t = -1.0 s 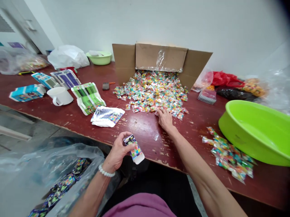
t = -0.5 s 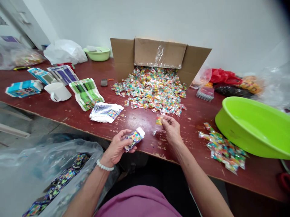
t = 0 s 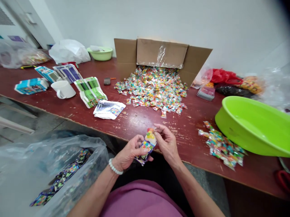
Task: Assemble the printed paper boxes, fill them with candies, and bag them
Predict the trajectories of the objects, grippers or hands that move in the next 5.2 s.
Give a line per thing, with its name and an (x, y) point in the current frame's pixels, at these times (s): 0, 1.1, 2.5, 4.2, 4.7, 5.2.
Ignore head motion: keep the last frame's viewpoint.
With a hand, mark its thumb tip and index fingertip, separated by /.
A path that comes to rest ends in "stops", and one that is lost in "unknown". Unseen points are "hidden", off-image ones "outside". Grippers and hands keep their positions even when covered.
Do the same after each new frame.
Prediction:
purple printed candy box: hidden hidden hidden (140, 132) (142, 140) (136, 141)
left hand: (150, 151)/(148, 142) (141, 133)/(147, 136) (87, 144)/(89, 143) (138, 128)/(139, 132) (143, 130)/(148, 140) (141, 139)/(145, 142)
right hand: (155, 132)/(155, 126) (146, 140)/(143, 139) (152, 133)/(151, 128) (150, 127)/(151, 123) (153, 127)/(152, 126) (165, 128)/(167, 122)

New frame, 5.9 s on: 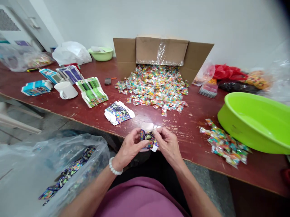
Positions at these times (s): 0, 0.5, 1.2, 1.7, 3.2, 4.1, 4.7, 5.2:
purple printed candy box: (147, 137) (145, 148) (142, 149) (142, 150) (140, 143) (140, 151) (138, 151) (132, 151)
small wrapped candy packet: (164, 112) (164, 112) (164, 112) (164, 112) (151, 139) hidden hidden hidden
left hand: (151, 141)/(148, 132) (145, 138)/(144, 136) (140, 131)/(150, 134) (141, 133)/(150, 133) (138, 148)/(139, 138) (140, 135)/(147, 141) (136, 132)/(147, 140) (134, 136)/(140, 132)
right hand: (153, 132)/(151, 135) (150, 134)/(151, 136) (147, 137)/(148, 139) (147, 139)/(147, 143) (154, 137)/(150, 135) (144, 138)/(143, 140) (144, 141)/(140, 141) (131, 156)/(132, 139)

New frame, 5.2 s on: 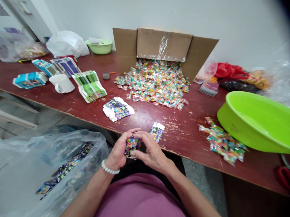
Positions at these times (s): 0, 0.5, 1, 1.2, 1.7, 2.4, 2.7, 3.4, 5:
purple printed candy box: (156, 133) (156, 132) (140, 144) (139, 147) (143, 151) (143, 140) (143, 141) (143, 152) (135, 158)
small wrapped candy packet: hidden hidden hidden hidden hidden hidden hidden (181, 106) (174, 106)
left hand: (134, 133)/(139, 129) (66, 148)/(64, 146) (136, 132)/(151, 141) (137, 148)/(147, 148) (146, 157)/(150, 155) (147, 144)/(143, 137) (144, 143)/(137, 128) (143, 142)/(137, 133) (137, 155)/(137, 155)
right hand: (131, 153)/(132, 136) (155, 144)/(152, 142) (141, 166)/(137, 161) (147, 156)/(145, 147) (152, 147)/(151, 147) (147, 137)/(148, 140) (148, 136)/(149, 129) (148, 139)/(148, 140) (174, 110)/(174, 106)

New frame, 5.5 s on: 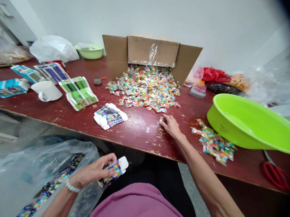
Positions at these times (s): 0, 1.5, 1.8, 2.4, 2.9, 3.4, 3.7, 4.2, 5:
purple printed candy box: (114, 171) (131, 162) (129, 163) (128, 161) (40, 170) hidden hidden hidden hidden
purple printed candy box: hidden hidden hidden hidden hidden (112, 119) (113, 121) (122, 157) (134, 148)
left hand: (118, 174)/(116, 170) (134, 149)/(137, 151) (130, 143)/(137, 151) (131, 143)/(138, 142) (48, 154)/(50, 154) unknown
right hand: (161, 122)/(162, 116) (133, 152)/(134, 150) (135, 154)/(130, 154) (132, 156)/(131, 152) (139, 136)/(139, 129) (119, 120)/(123, 114) (123, 118)/(124, 117) (135, 139)/(132, 141) (139, 142)/(138, 141)

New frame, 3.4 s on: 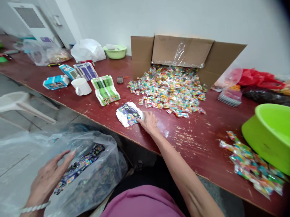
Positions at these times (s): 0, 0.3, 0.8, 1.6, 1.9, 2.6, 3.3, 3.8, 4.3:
purple printed candy box: (132, 116) (134, 119) (145, 158) (156, 151) (155, 154) (153, 166) (149, 160) (151, 160) (136, 177)
right hand: (138, 118)/(142, 113) (143, 117)/(144, 116) (159, 142)/(155, 143) (162, 146)/(159, 144) (162, 146)/(161, 145) (160, 150)/(158, 151) (155, 147)/(156, 148) (167, 133)/(164, 132) (183, 120)/(184, 120)

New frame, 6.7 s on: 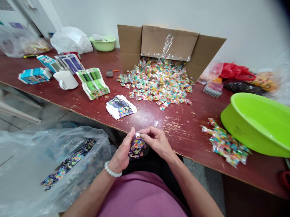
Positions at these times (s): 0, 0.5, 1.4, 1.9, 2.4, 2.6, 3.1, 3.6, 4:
purple printed candy box: (136, 146) (114, 136) hidden hidden hidden hidden hidden hidden hidden
purple printed candy box: hidden hidden (127, 113) (132, 144) (136, 133) (137, 136) (136, 143) (132, 149) (133, 144)
left hand: (135, 129)/(145, 135) (112, 126)/(116, 122) (96, 126)/(95, 121) (137, 147)/(145, 145) (142, 137)/(140, 133) (138, 136)/(129, 123) (137, 136)/(137, 134) (131, 130)/(139, 130) (129, 126)/(139, 126)
right hand: (140, 136)/(141, 138) (135, 130)/(136, 123) (138, 115)/(140, 116) (140, 127)/(138, 124) (141, 129)/(142, 134) (141, 128)/(143, 124) (140, 131)/(141, 129) (138, 134)/(137, 138) (135, 132)/(139, 135)

